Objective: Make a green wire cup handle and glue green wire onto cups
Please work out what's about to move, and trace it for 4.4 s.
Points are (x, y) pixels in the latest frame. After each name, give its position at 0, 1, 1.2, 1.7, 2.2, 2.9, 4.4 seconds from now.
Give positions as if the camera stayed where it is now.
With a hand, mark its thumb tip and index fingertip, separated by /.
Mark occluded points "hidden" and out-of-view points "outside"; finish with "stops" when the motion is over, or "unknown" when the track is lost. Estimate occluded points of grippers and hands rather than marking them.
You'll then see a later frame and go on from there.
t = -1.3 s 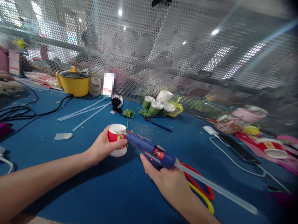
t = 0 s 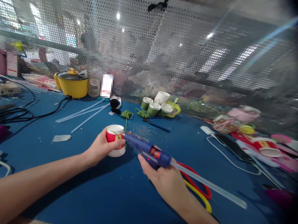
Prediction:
red and white paper cup: (116, 140) (116, 140) (116, 140) (116, 140) (116, 139) (116, 141) (122, 151)
blue hot glue gun: (149, 152) (150, 152) (151, 151) (152, 149) (169, 130) (159, 135) (165, 139)
green yarn: (127, 118) (127, 118) (127, 118) (127, 118) (127, 118) (127, 118) (130, 124)
left hand: (125, 139)/(121, 131) (125, 139)/(120, 130) (125, 139)/(120, 131) (125, 139)/(120, 131) (124, 138)/(119, 130) (125, 139)/(120, 131) (132, 155)/(127, 142)
right hand: (143, 159)/(137, 158) (144, 155)/(140, 158) (144, 160)/(139, 156) (145, 155)/(141, 158) (164, 129)/(162, 136) (148, 139)/(150, 137) (139, 145)/(138, 150)

